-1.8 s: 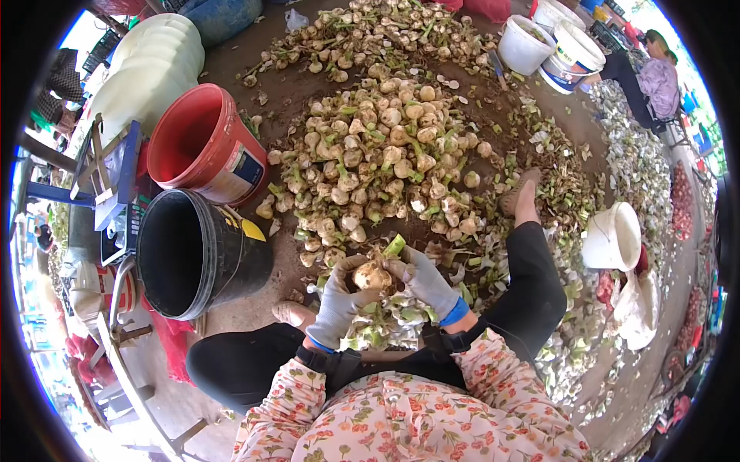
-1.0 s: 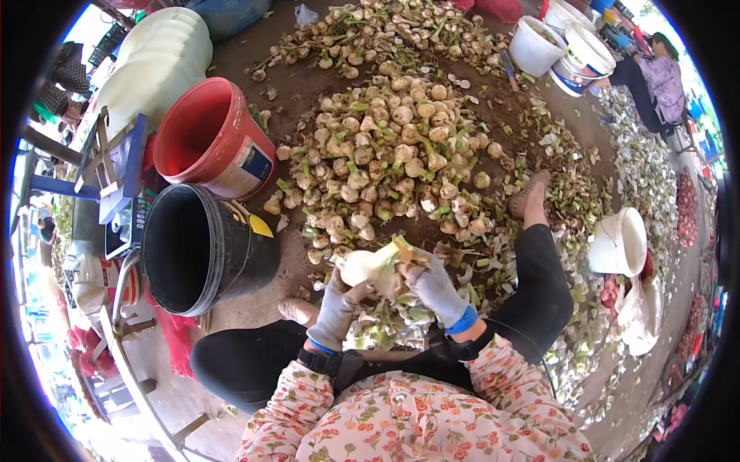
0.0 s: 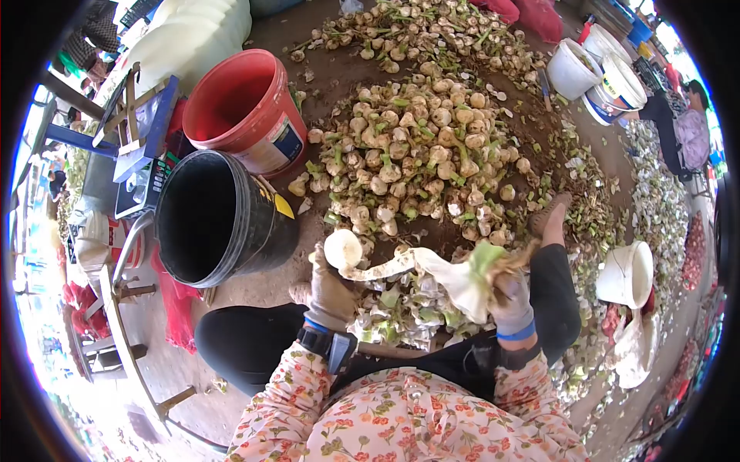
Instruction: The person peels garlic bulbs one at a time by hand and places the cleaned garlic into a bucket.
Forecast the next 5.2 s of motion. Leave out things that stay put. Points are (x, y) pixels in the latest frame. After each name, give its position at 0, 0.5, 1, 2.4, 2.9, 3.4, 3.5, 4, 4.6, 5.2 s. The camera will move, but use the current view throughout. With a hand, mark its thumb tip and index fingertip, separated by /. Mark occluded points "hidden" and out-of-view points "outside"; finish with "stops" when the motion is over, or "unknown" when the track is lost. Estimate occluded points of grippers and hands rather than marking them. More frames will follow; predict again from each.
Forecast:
garlic bulb with green stem: (342, 248) (160, 224) hidden hidden hidden hidden hidden hidden hidden hidden
garlic bulb with green stem: hidden (354, 232) (372, 244) (401, 268) (387, 263) (398, 273) (397, 265) (367, 270) (342, 253) (271, 82)
left hand: (316, 244)/(344, 237) (211, 215)/(236, 203) (373, 250)/(368, 244) (386, 269)/(392, 251) (389, 277)/(389, 247) (404, 297)/(399, 243) (400, 275)/(393, 242) (388, 271)/(390, 266) (331, 245)/(349, 243) (344, 221)/(350, 216)
right hand: (495, 276)/(483, 262) (444, 287)/(449, 281) (398, 269)/(400, 251) (418, 264)/(415, 253) (421, 291)/(408, 283) (421, 277)/(422, 258) (418, 278)/(426, 269) (418, 325)/(422, 313) (371, 329)/(359, 315) (405, 261)/(399, 249)

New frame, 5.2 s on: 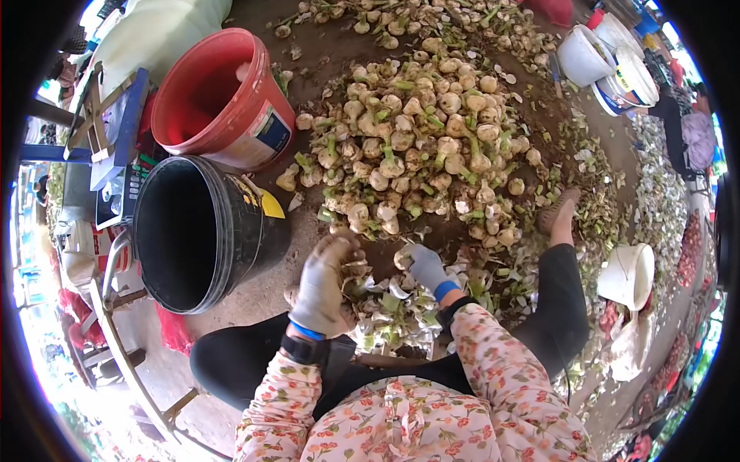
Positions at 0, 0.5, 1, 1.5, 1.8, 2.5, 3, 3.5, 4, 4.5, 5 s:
garlic bulb with green stem: (404, 260) (399, 285) (412, 307) (410, 312) (400, 305) (399, 311) (396, 306) (403, 317) (385, 315) (371, 295) (170, 260)
left hand: (346, 243)/(352, 233) (405, 297)/(396, 267) (414, 317)/(407, 284) (412, 317)/(402, 282) (372, 283)/(405, 286) (405, 330)/(397, 282) (412, 317)/(390, 278) (394, 304)/(391, 277) (353, 279)/(375, 280) (369, 288)/(377, 283) (177, 283)/(204, 248)
right hand: (409, 264)/(402, 250) (404, 268)/(402, 262) (421, 284)/(414, 281) (424, 299)/(415, 290) (426, 293)/(422, 287) (444, 282)/(451, 278) (418, 311)/(416, 298) (434, 307)/(427, 310) (418, 329)/(417, 296) (452, 348)/(442, 311) (507, 249)/(508, 241)

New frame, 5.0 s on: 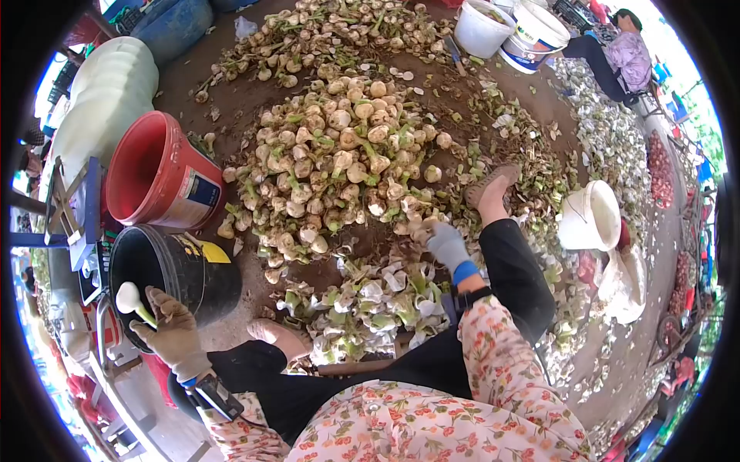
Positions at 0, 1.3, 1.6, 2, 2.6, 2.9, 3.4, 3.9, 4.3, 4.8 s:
garlic bulb with green stem: (423, 232) (341, 289) (332, 298) (336, 292) (317, 294) (292, 309) (167, 293) hidden hidden hidden
garlic bulb with green stem: hidden hidden hidden hidden hidden hidden hidden hidden (319, 262) (328, 286)
left hand: (133, 313)/(148, 285) (359, 303)/(337, 274) (302, 284)/(345, 285) (322, 293)/(318, 275) (313, 292)/(316, 275) (274, 290)/(313, 286) (161, 306)/(167, 284) (279, 266)/(290, 257) (329, 262)/(315, 242) (347, 303)/(334, 269)
right hand: (421, 234)/(423, 226) (350, 279)/(348, 273) (356, 285)/(349, 273) (363, 277)/(357, 271) (347, 296)/(341, 289) (347, 317)/(334, 303) (389, 309)/(391, 301) (407, 214)/(420, 202) (341, 263)/(334, 228) (334, 277)/(335, 275)

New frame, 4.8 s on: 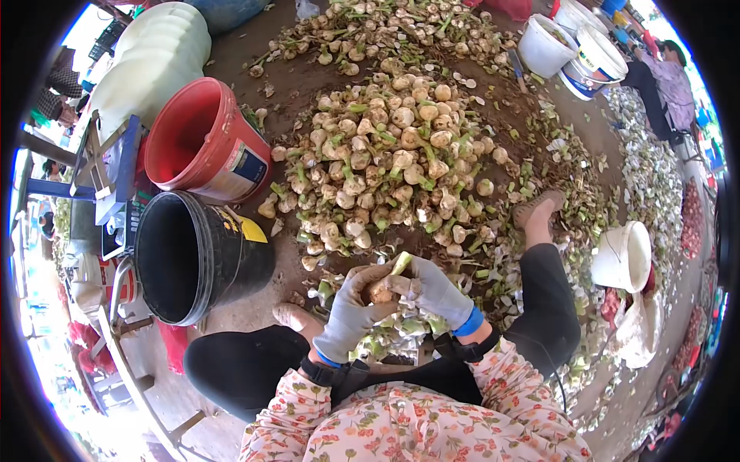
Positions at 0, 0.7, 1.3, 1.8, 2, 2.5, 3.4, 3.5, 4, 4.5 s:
garlic bulb with green stem: (380, 289) (377, 287) (376, 275) (339, 292) (338, 271) (161, 257) hidden hidden hidden hidden
garlic bulb with green stem: hidden hidden hidden hidden hidden (453, 243) (383, 275) (381, 278) (375, 282) (378, 274)
left hand: (398, 308)/(388, 272) (352, 269)/(384, 268) (370, 280)/(367, 260) (372, 292)/(375, 278) (322, 266)/(351, 258) (178, 263)/(203, 242) (399, 288)/(380, 255) (398, 293)/(381, 259) (351, 267)/(385, 264) (365, 271)/(364, 258)
right hand: (389, 281)/(388, 278) (396, 282)/(392, 272) (402, 285)/(396, 280) (417, 314)/(395, 310) (451, 337)/(427, 341) (449, 247)/(456, 242) (389, 263)/(388, 258) (389, 266)/(388, 261) (397, 278)/(392, 271) (406, 274)/(398, 263)

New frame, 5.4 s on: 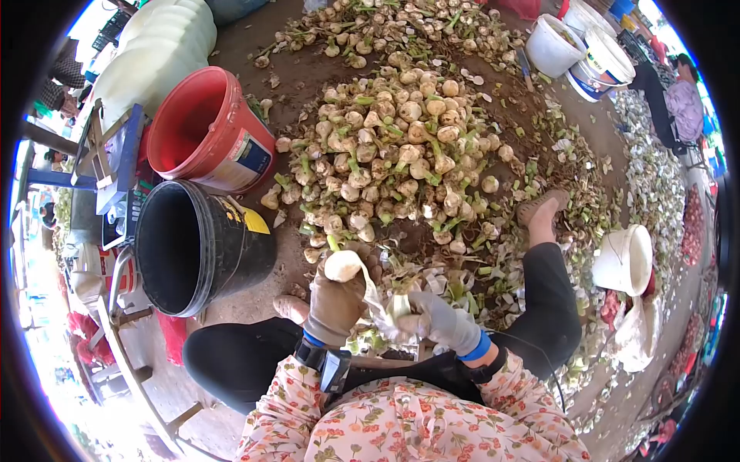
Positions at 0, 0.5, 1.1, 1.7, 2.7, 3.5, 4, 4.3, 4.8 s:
garlic bulb with green stem: (342, 266) (346, 262) (168, 242) hidden hidden hidden hidden hidden hidden
garlic bulb with thick green stem: hidden hidden hidden (448, 225) (388, 279) (378, 273) (381, 269) (378, 274) (352, 276)
left hand: (334, 257)/(354, 251) (323, 258)/(340, 253) (168, 266)/(185, 239) (400, 263)/(387, 239) (379, 278)/(392, 256) (387, 284)/(372, 251) (379, 290)/(372, 257) (384, 299)/(379, 258) (326, 255)/(369, 257)
right hand: (404, 317)/(397, 310) (384, 304)/(391, 282) (436, 276)/(433, 270) (458, 225)/(450, 213) (409, 278)/(403, 265) (408, 285)/(401, 274) (406, 281)/(406, 264) (409, 298)/(403, 286) (466, 326)/(433, 320)

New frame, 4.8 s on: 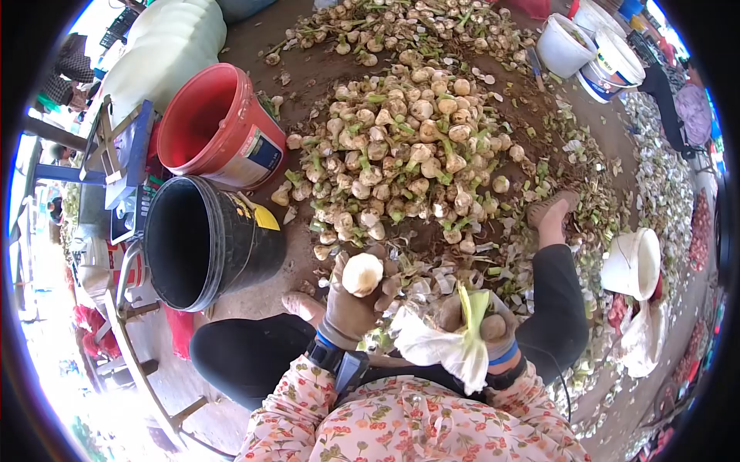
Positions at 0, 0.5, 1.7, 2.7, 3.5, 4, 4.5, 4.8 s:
garlic bulb with thick green stem: (362, 274) (369, 263) (238, 83) hidden hidden hidden hidden hidden
garlic bulb with green stem: hidden hidden hidden (398, 273) (380, 271) (350, 262) (345, 261) (166, 236)
left hand: (337, 253)/(380, 255) (345, 261)/(376, 257) (354, 209)/(372, 206) (399, 280)/(400, 255) (384, 264)/(381, 250) (337, 250)/(363, 251) (323, 249)/(347, 252) (169, 255)/(185, 227)
right hand: (475, 326)/(442, 320) (382, 283)/(391, 265) (461, 234)/(464, 219) (418, 269)/(415, 262) (403, 287)/(398, 285) (439, 358)/(388, 328) (366, 331)/(366, 325) (444, 254)/(443, 236)

